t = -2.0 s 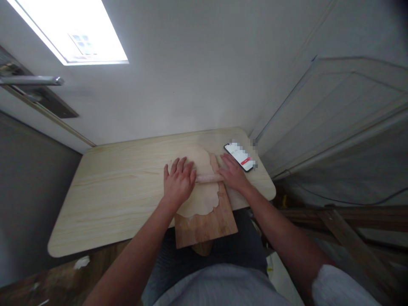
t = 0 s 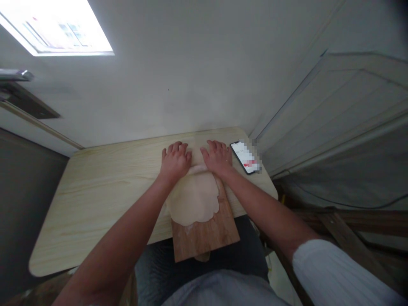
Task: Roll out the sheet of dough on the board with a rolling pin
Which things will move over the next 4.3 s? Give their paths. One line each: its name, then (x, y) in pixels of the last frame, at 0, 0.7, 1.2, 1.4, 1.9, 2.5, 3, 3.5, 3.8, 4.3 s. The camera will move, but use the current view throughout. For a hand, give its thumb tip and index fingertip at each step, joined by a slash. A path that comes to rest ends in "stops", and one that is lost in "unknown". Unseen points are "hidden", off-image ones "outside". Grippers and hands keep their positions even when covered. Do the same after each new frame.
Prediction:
wooden rolling pin: (198, 169) (202, 179) (207, 192) (207, 195) (205, 194) (233, 177) (233, 176) (234, 178) (233, 180) (235, 186)
left hand: (190, 153)/(188, 145) (197, 172)/(195, 159) (202, 198)/(203, 182) (201, 206)/(201, 188) (184, 201)/(183, 192) (217, 166)/(212, 164) (218, 157)/(217, 150) (219, 164)/(219, 156) (220, 169)/(220, 159) (223, 178)/(222, 168)
right hand: (203, 148)/(208, 141) (208, 169)/(212, 156) (213, 200)/(218, 179) (218, 204)/(221, 186) (231, 195)/(231, 187) (252, 185)/(251, 181) (247, 177)/(248, 177) (248, 181)/(250, 180) (248, 186)/(251, 181) (250, 190)/(252, 187)

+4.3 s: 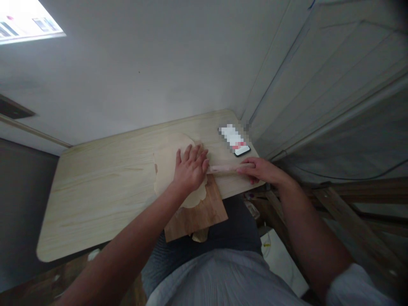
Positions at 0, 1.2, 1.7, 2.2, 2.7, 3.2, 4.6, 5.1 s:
wooden rolling pin: (222, 169) (225, 184) (227, 191) (186, 180) (199, 168) (201, 165) (199, 163) (158, 171)
sheet of dough: (180, 173) (180, 173) (180, 173) (180, 173) (181, 176) (177, 175) (185, 179) (185, 178)
left hand: (208, 162)/(208, 152) (221, 201)/(214, 177) (216, 214)/(213, 192) (157, 191)/(149, 179) (167, 195)/(168, 183) (174, 198)/(171, 188) (187, 208)/(187, 199) (132, 180)/(121, 174)
right hand: (236, 171)/(240, 169) (241, 187)/(251, 185) (244, 196)/(245, 190) (212, 188)/(216, 185) (210, 183)/(218, 185) (213, 180)/(219, 183) (210, 175)/(211, 173) (184, 175)/(182, 165)

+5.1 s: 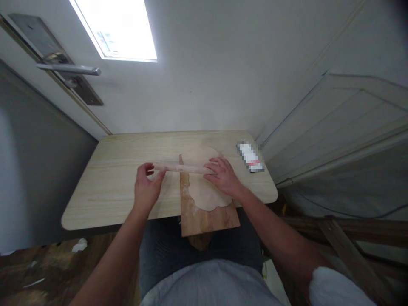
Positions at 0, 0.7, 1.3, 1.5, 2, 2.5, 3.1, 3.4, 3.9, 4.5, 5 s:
wooden rolling pin: (185, 168) (209, 165) (208, 167) (207, 168) (206, 169) (207, 174) (208, 184) (208, 190) (208, 194) (206, 176) (208, 179)
left hand: (165, 170)/(154, 164) (192, 168)/(193, 163) (201, 149)/(200, 144) (202, 150)/(201, 145) (200, 155)/(202, 147) (203, 161)/(204, 153) (203, 175)/(206, 164) (201, 187)/(204, 171) (201, 192)/(202, 176) (204, 154)/(201, 148) (204, 162)/(202, 153)
right hand: (206, 177)/(205, 169) (227, 168)/(224, 165) (223, 165)/(224, 160) (220, 157)/(224, 151) (214, 159)/(216, 149) (214, 167)/(217, 156) (213, 190)/(215, 175) (212, 204)/(213, 187) (214, 201)/(214, 192) (212, 170)/(215, 166) (217, 170)/(222, 156)

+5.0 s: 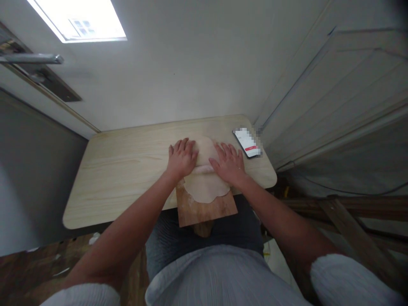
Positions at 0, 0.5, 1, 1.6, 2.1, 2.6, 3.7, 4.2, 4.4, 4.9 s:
wooden rolling pin: (203, 169) (204, 175) (206, 184) (205, 196) (204, 202) (202, 207) (203, 175) (211, 185) (216, 189) (205, 187)
left hand: (196, 152)/(195, 143) (199, 161)/(199, 148) (200, 173)/(202, 160) (196, 191)/(201, 176) (192, 203)/(197, 187) (189, 213)/(195, 199) (192, 157)/(192, 150) (204, 178)/(202, 163) (210, 191)/(209, 174) (206, 192)/(200, 173)
right hand: (212, 159)/(216, 144) (213, 169)/(219, 155) (212, 192)/(218, 172) (210, 223)/(215, 196) (215, 234)/(214, 208) (220, 236)/(214, 214) (212, 160)/(213, 147) (220, 180)/(224, 163) (224, 191)/(229, 172) (212, 177)/(219, 160)

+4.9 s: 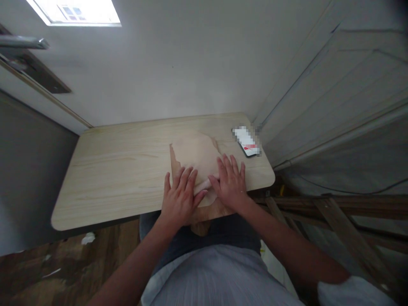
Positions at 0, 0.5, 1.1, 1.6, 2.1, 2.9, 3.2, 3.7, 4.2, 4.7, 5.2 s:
wooden rolling pin: (203, 186) (191, 178) (185, 172) (180, 165) (180, 173) (229, 158) (224, 155) (234, 158) (230, 178) stops
left hand: (205, 191)/(199, 172) (191, 181)/(185, 165) (183, 172)/(177, 159) (176, 166)/(172, 157) (179, 180)/(175, 175) (180, 146)/(174, 134) (180, 141)/(179, 128) (183, 134)/(185, 124) (190, 137)/(191, 127) (187, 146)/(181, 134) (183, 152)/(183, 144)
right hand: (211, 176)/(218, 159) (197, 157)/(199, 144) (184, 144)/(189, 133) (176, 134)/(183, 126) (182, 144)/(188, 136) (226, 164)/(230, 167) (221, 166)/(225, 166) (222, 169)/(228, 169) (221, 186)/(223, 184) stops

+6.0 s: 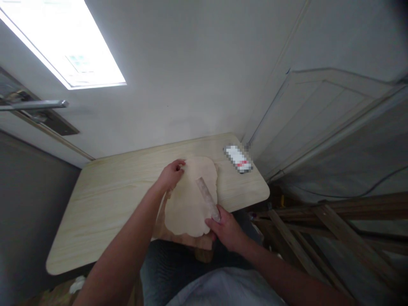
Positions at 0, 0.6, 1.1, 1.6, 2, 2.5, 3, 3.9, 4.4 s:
wooden rolling pin: (212, 207) (218, 199) (211, 194) (185, 199) (186, 194) (185, 192) (183, 187) (181, 182) (183, 184)
wooden cutting board: (187, 204) (181, 201) stops
left hand: (183, 172)/(186, 165) (186, 191)/(175, 177) (180, 193)/(176, 181) (171, 191)/(170, 182) (175, 188)/(174, 176) (175, 183)/(174, 175) (172, 177)/(171, 178) (170, 172)/(168, 177) (173, 178)/(172, 176)
right hand: (208, 221)/(207, 218) (216, 209)/(219, 208) (215, 203)/(212, 195) (195, 200)/(190, 192) (190, 182)/(191, 171) (188, 177)/(190, 168) (187, 170)/(192, 169) (186, 164)/(192, 164) (188, 169)/(193, 170)

